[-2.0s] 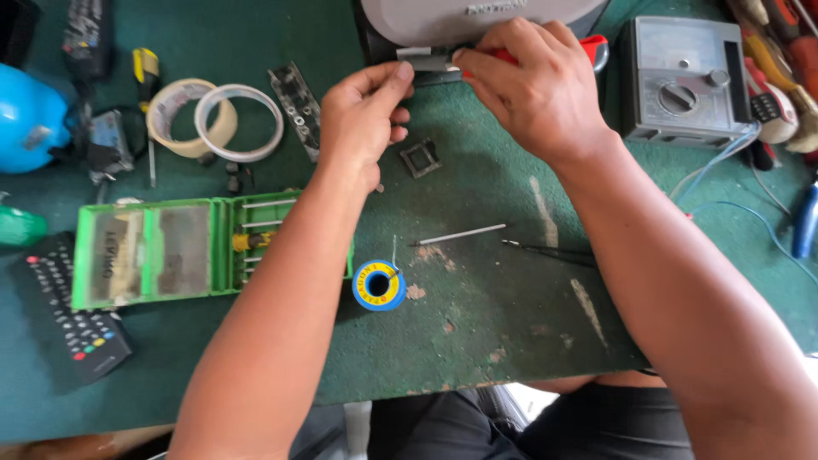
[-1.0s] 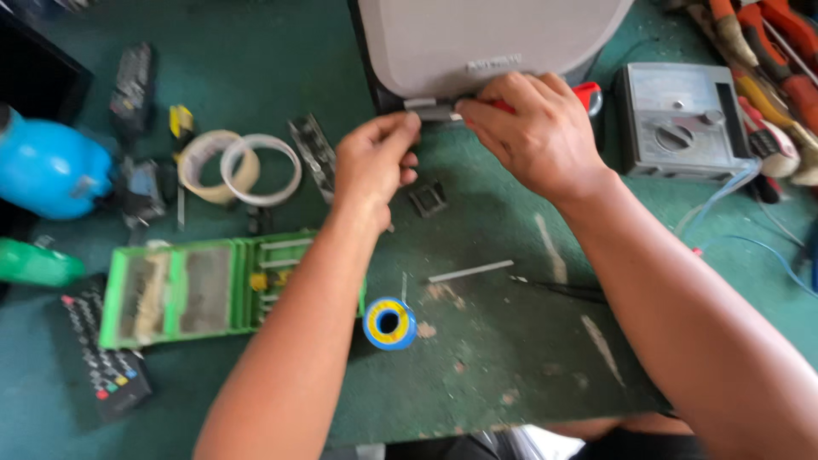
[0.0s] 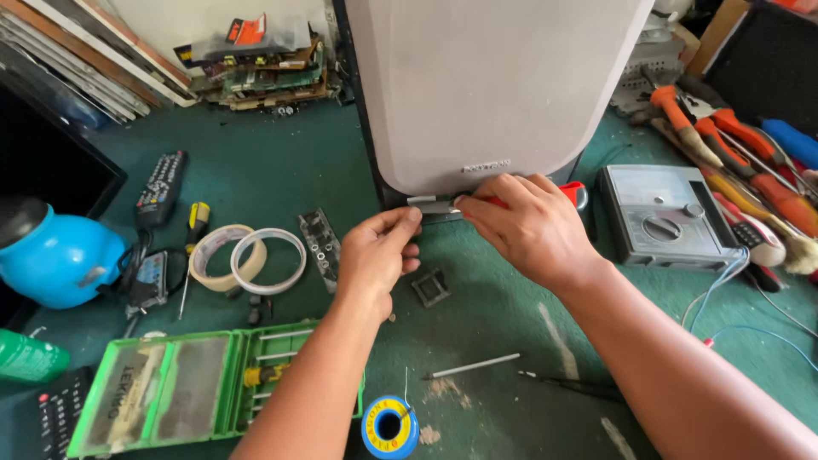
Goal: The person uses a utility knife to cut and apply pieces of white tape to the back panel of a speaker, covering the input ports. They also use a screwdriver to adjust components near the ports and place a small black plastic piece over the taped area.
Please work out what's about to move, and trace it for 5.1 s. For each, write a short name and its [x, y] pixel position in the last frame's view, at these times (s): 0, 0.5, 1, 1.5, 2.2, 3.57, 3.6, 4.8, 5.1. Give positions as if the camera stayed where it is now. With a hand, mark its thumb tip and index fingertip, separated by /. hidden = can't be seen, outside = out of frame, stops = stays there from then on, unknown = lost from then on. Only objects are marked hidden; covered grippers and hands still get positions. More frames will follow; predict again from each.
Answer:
red utility knife: [498, 202] [502, 204] [501, 206] [500, 205] [503, 203] [524, 201] [524, 201] [499, 252] [489, 242]
left hand: [417, 213]/[413, 214] [417, 213]/[414, 215] [418, 214]/[414, 216] [419, 213]/[415, 215] [422, 212]/[417, 215] [445, 209]/[446, 211] [445, 209]/[446, 211] [434, 264]/[432, 239] [423, 229]/[421, 218]
right hand: [468, 213]/[465, 208] [468, 217]/[465, 210] [467, 218]/[465, 210] [466, 218]/[465, 208] [470, 217]/[467, 207] [495, 211]/[487, 200] [496, 211]/[487, 201] [485, 270]/[478, 247] [484, 264]/[495, 255]

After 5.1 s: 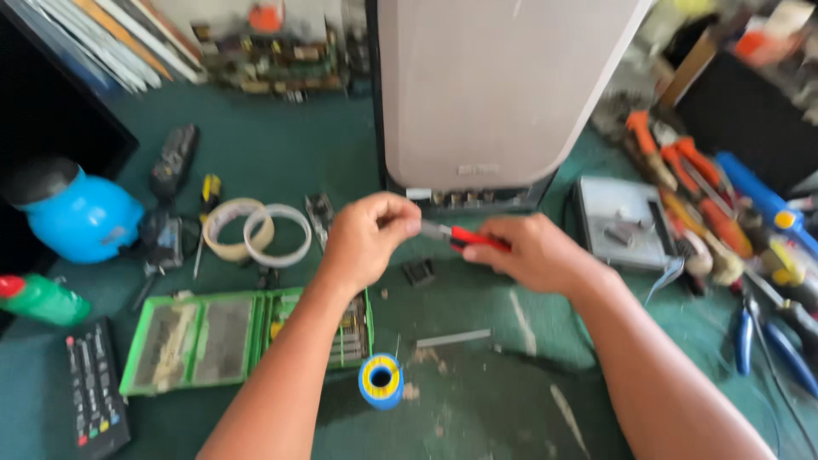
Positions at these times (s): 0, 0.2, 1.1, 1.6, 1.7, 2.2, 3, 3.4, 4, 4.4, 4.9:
red utility knife: [476, 239] [475, 245] [437, 228] [455, 211] [454, 212] [480, 216] [473, 238] [467, 227] [489, 225] [487, 253] [463, 250]
left hand: [420, 223]/[420, 213] [423, 235]/[421, 224] [427, 206]/[450, 198] [451, 221]/[463, 231] [451, 221]/[469, 224] [460, 234]/[477, 198] [446, 217]/[466, 177] [435, 212]/[442, 179] [419, 239]/[421, 217] [411, 237]/[414, 231] [406, 236]/[408, 231]
right hand: [470, 257]/[480, 251] [461, 253]/[482, 263] [452, 244]/[451, 227] [462, 241]/[466, 220] [469, 236]/[472, 210] [480, 233]/[487, 217] [455, 249]/[459, 237] [466, 228]/[455, 217] [491, 242]/[489, 219] [481, 263]/[484, 237] [445, 340]/[451, 333]

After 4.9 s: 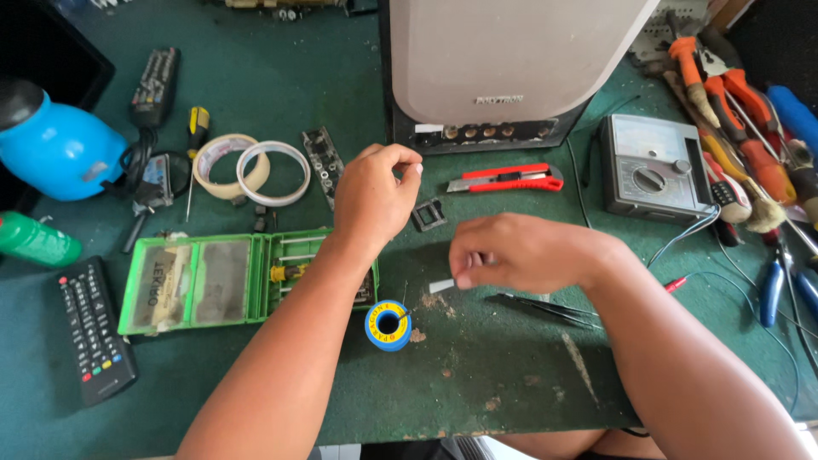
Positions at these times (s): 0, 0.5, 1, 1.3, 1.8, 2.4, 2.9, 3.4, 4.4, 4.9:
thin metal screwdriver shaft: [458, 276] [476, 172] [493, 179] [502, 178] [484, 151] [483, 142] [480, 143] [479, 142] stops
left hand: [413, 169]/[416, 163] [447, 180]/[448, 153] [426, 149]/[433, 157] [454, 164]/[455, 160] [446, 174]/[436, 143] [445, 200]/[443, 134] [446, 199]/[443, 134] [448, 201]/[441, 130] [445, 205]/[438, 128] [445, 213]/[438, 132]
right hand: [455, 283]/[461, 275] [487, 180]/[475, 170] [479, 183]/[474, 166] [483, 184]/[482, 165] [486, 159]/[482, 147] [486, 141]/[479, 136] [483, 144]/[476, 138] [482, 142]/[476, 137] stops

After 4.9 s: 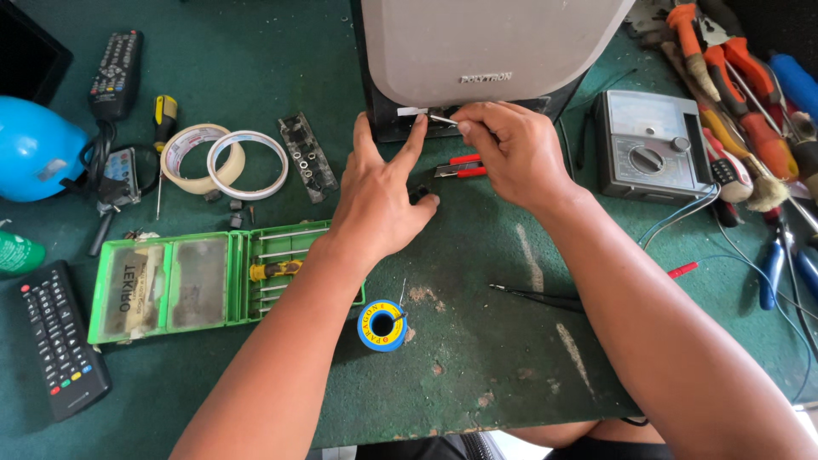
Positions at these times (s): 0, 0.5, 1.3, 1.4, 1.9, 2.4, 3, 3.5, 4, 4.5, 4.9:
thin metal screwdriver shaft: [460, 125] [457, 128] [467, 153] [468, 152] [470, 156] [510, 201] [507, 226] stops
small white tape backing strip: [418, 116] [418, 118] [416, 147] [416, 147] [415, 155] hidden hidden hidden hidden [338, 199] [338, 199]
left hand: [433, 201]/[422, 114] [430, 207]/[421, 123] [406, 197]/[411, 169] [380, 177]/[384, 167] [407, 170]/[404, 151] [390, 162]/[378, 170] [355, 147]/[362, 149] [300, 125]/[319, 110] [329, 123]/[340, 132] [361, 163]/[364, 158] [387, 170]/[394, 122]
right hand: [463, 123]/[456, 118] [464, 127]/[456, 124] [473, 150]/[465, 146] [474, 152]/[467, 147] [474, 156]/[467, 151] [507, 207]/[502, 202] [509, 237]/[499, 230] [506, 234]/[499, 233] [509, 233]/[502, 235] [507, 239]/[502, 230] [490, 236]/[488, 227]

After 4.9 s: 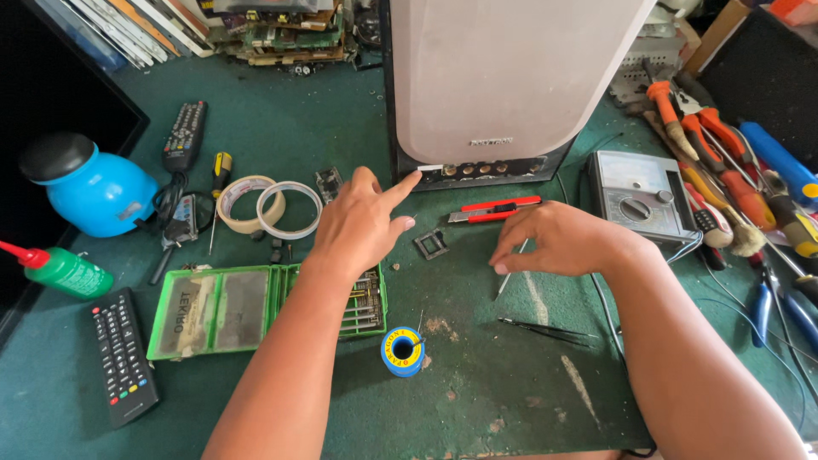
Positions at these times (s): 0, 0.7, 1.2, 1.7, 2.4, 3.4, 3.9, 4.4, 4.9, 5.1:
red utility knife: [496, 210] [496, 210] [496, 210] [496, 210] [496, 210] [496, 210] [496, 210] [497, 210] [520, 183] [517, 184]
white tape roll: [289, 210] [289, 210] [289, 210] [296, 200] [471, 241] [473, 254] [460, 244] [407, 220] [410, 213] [408, 210]
left hand: [407, 218]/[414, 178] [416, 237]/[415, 176] [305, 178]/[318, 171] [315, 219]/[310, 225] [487, 265]/[479, 260] [485, 269]/[489, 254] [468, 254]/[476, 235] [415, 217]/[412, 173] [417, 216]/[410, 167] [415, 216]/[405, 164]
right hand: [497, 276]/[496, 268] [456, 212]/[439, 172] [477, 207]/[453, 179] [484, 214]/[483, 203] [491, 238]/[479, 223] [492, 241]/[492, 241] [492, 217]/[482, 200] [486, 228]/[482, 198] [499, 201]/[498, 162] [502, 201]/[498, 164]

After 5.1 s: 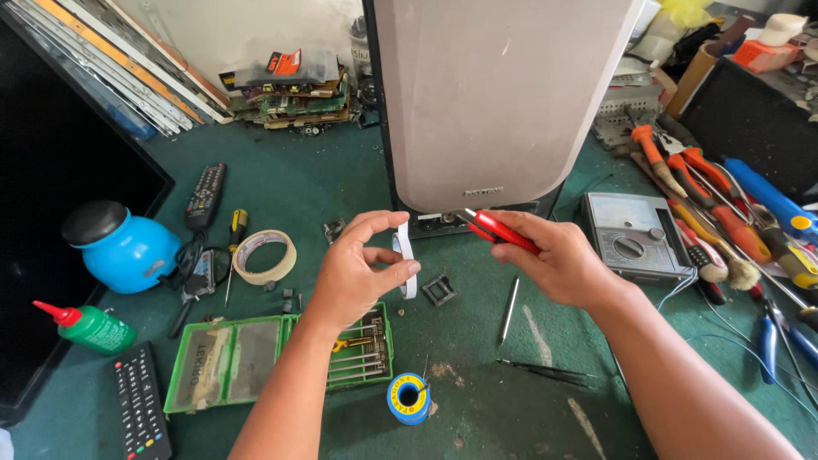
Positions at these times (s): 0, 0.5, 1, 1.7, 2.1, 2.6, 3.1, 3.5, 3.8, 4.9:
red utility knife: [504, 234] [484, 244] [470, 250] [469, 248] [497, 264] [538, 252] stops
white tape roll: [405, 261] [408, 263] [412, 269] [419, 273] [332, 242] [327, 253] stops
short piece of white tape: hidden hidden hidden [429, 236] [437, 239] [446, 243] [454, 248] [452, 234] [437, 230] [435, 230]
left hand: [413, 265]/[403, 217] [419, 273]/[408, 219] [426, 277]/[420, 224] [433, 282]/[434, 222] [336, 258]/[341, 215] [441, 297]/[424, 212] [440, 303]/[436, 223] [376, 235]/[370, 226] [418, 247]/[422, 242] [432, 238]/[437, 243]
right hand: [493, 249]/[487, 214] [481, 255]/[472, 230] [473, 255]/[459, 238] [466, 260]/[460, 240] [490, 274]/[480, 255] [462, 253]/[456, 256] [460, 255]/[457, 255] [460, 244]/[458, 241] [443, 238]/[443, 236] [439, 236]/[441, 241]

